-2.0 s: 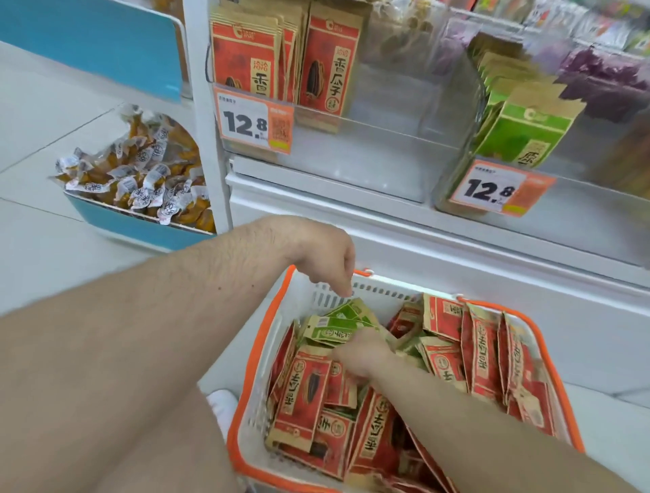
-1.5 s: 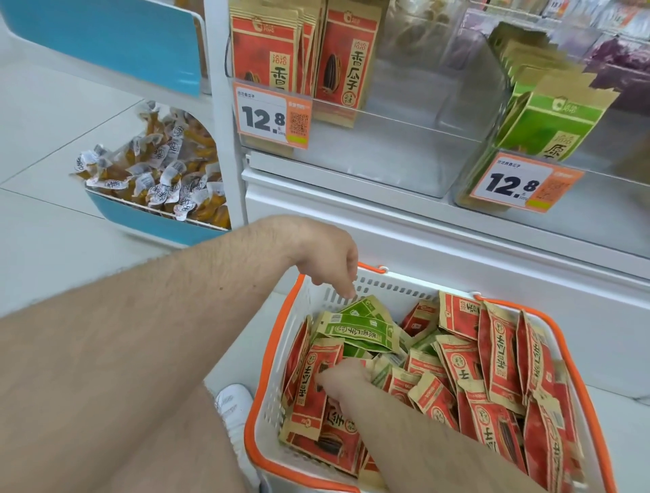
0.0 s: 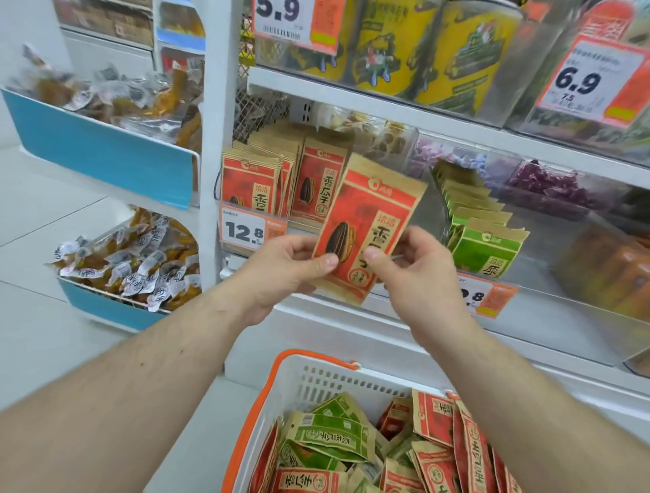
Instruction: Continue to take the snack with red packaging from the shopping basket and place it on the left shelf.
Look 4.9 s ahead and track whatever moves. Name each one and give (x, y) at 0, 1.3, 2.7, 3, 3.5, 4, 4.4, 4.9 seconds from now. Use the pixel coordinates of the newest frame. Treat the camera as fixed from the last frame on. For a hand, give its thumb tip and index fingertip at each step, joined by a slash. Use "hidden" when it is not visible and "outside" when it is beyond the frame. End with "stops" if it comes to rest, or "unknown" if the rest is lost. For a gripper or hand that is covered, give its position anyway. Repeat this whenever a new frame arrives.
red sunflower seed packet: (366, 229) (316, 187) stops
red sunflower seed packet: (266, 459) (266, 459) (264, 467) (282, 451) (320, 407) (359, 325) (350, 283) (357, 225)
left hand: (337, 259)/(339, 248) (299, 228)/(296, 223) (334, 386)/(333, 370) (320, 390)/(319, 373) (287, 370)/(309, 354) (341, 354)/(350, 333) (348, 303)/(344, 289) (322, 242)/(326, 223)
right hand: (365, 249)/(369, 236) (320, 198)/(338, 189) (256, 488)/(270, 481) outside/(276, 466) (326, 396)/(319, 401) (407, 318)/(393, 322) (368, 303)/(368, 293) (350, 249)/(355, 236)

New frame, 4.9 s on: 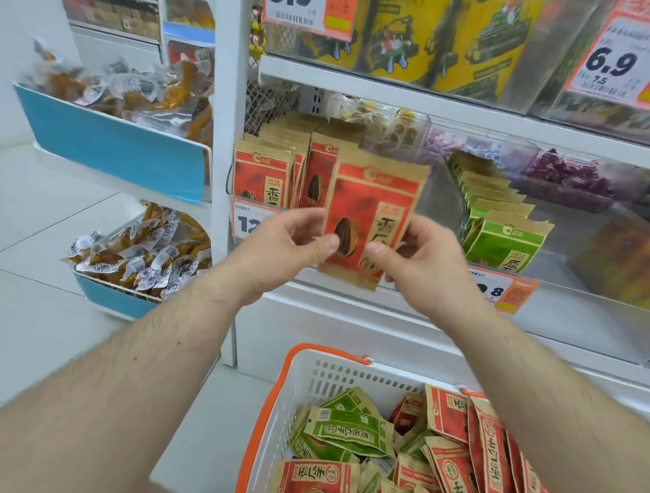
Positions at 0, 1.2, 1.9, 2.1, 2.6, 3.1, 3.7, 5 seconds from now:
red sunflower seed packet: (371, 219) (327, 188) (324, 193) stops
red sunflower seed packet: (317, 477) (317, 477) (317, 477) (317, 477) (317, 477) (317, 477) (300, 490) (323, 318)
left hand: (337, 236)/(340, 217) (308, 232)/(307, 227) (308, 235)/(307, 226) (312, 238)/(312, 230) (319, 241)/(318, 234) (328, 295)/(328, 290) (343, 398)/(341, 381) (320, 327)/(327, 310)
right hand: (366, 243)/(371, 230) (325, 197)/(338, 198) (322, 206)/(343, 201) (326, 209)/(346, 202) (322, 211)/(341, 201) (337, 202)/(349, 193) outside/(326, 454) (336, 336)/(342, 326)

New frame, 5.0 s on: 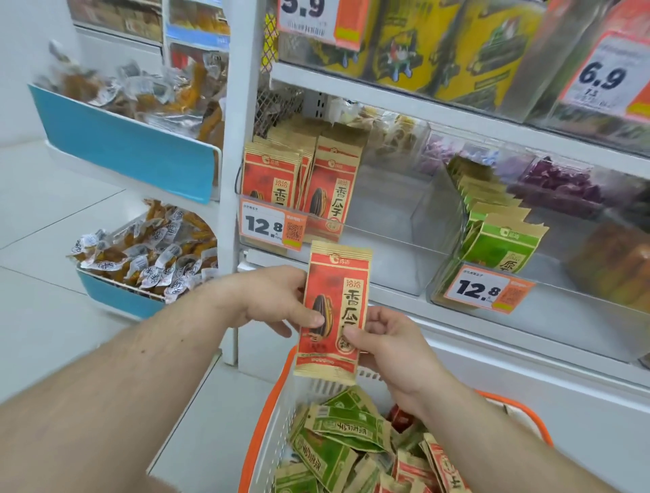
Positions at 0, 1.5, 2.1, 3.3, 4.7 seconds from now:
red sunflower seed packet: (334, 310) (275, 171) (273, 169) (312, 181) (330, 193)
left hand: (326, 323)/(332, 307) (262, 184)/(270, 167) (263, 184)/(272, 167) (299, 195)/(305, 174) (301, 212)/(306, 210)
right hand: (341, 331)/(347, 322) (333, 217)/(345, 216) (339, 199)/(345, 198) (327, 198)/(323, 178) (324, 211)/(349, 193)

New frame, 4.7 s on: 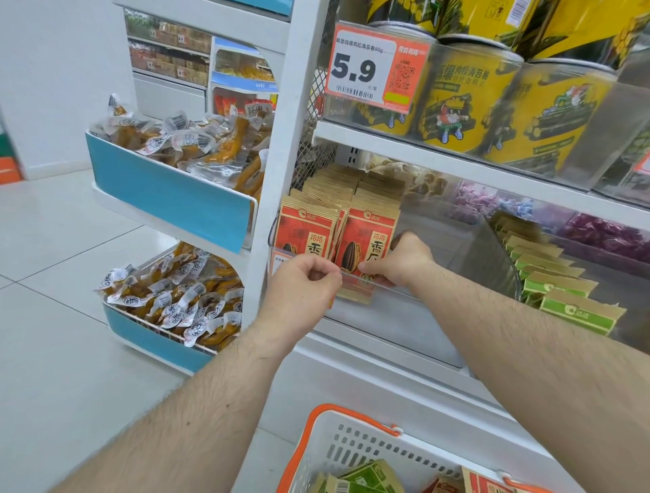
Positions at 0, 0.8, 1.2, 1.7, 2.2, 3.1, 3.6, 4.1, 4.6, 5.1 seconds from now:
red sunflower seed packet: (365, 247) (364, 271) (364, 271) (364, 271) (364, 271) (364, 271) (364, 271) (364, 271) hidden hidden
red sunflower seed packet: hidden hidden hidden outside outside (399, 393) (407, 325) (401, 231) (365, 264) (362, 243)
left hand: (336, 272)/(342, 270) (380, 404)/(387, 411) (375, 399)/(380, 406) (367, 485)/(369, 487) (363, 481)/(363, 473) (388, 429)/(394, 407) (384, 353)/(398, 334) (329, 254)/(338, 259) (334, 263)/(343, 266) (338, 271)/(345, 275)
right hand: (357, 266)/(385, 249) (418, 364)/(423, 366) (402, 354)/(405, 360) outside outside (418, 407)/(410, 392) (410, 354)/(413, 335) (409, 243)/(411, 238) (359, 296)/(359, 290) (350, 268)/(364, 257)

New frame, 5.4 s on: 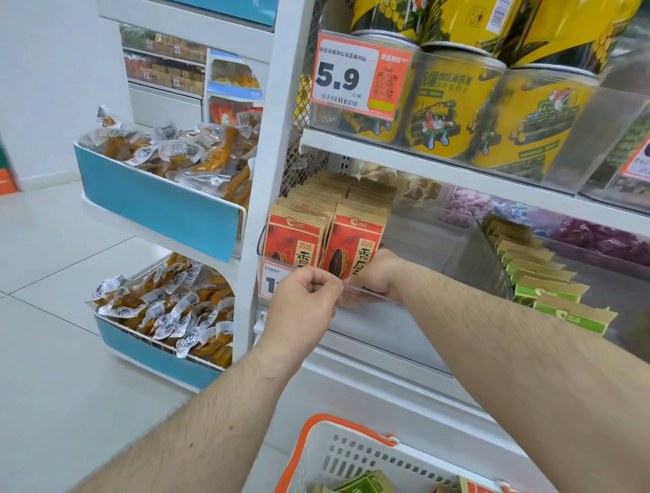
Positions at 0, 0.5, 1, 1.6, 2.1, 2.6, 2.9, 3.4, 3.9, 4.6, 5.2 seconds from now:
red sunflower seed packet: outside outside outside outside outside outside (416, 421) (424, 383) (416, 314) (354, 254) (351, 263)
left hand: (334, 281)/(341, 285) (336, 283)/(344, 288) (349, 303)/(357, 308) (438, 487)/outside outside (434, 482)/outside outside (419, 430)/(430, 411) (380, 355)/(381, 335) (335, 303)/(331, 297) (355, 324)/(350, 315)
right hand: (339, 288)/(347, 272) (355, 304)/(345, 290) (358, 291)/(373, 276) outside outside (498, 480)/outside (477, 467)/(479, 471) (430, 466)/(434, 451) (415, 340)/(417, 327) (351, 274)/(365, 260) (349, 288)/(367, 272)

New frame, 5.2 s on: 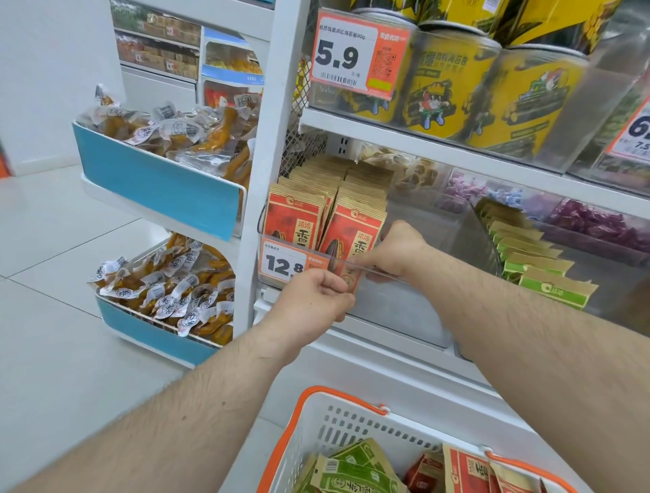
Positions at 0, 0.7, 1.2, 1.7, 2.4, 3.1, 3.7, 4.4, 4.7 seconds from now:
red sunflower seed packet: outside outside outside outside (404, 487) (418, 327) (447, 233) (348, 253) (347, 252)
left hand: (352, 297)/(347, 289) (434, 410)/(437, 401) (455, 463)/(457, 452) (444, 470)/(448, 461) (420, 373)/(426, 370) (406, 332)/(399, 320) (346, 251)/(343, 243) (315, 248)/(316, 245) (322, 248)/(322, 236)
right hand: (347, 266)/(364, 250) (474, 391)/(492, 404) outside outside (441, 420)/(434, 430) (430, 395)/(430, 372) (430, 262)/(441, 247) (357, 270)/(357, 263) (390, 237)/(382, 248)

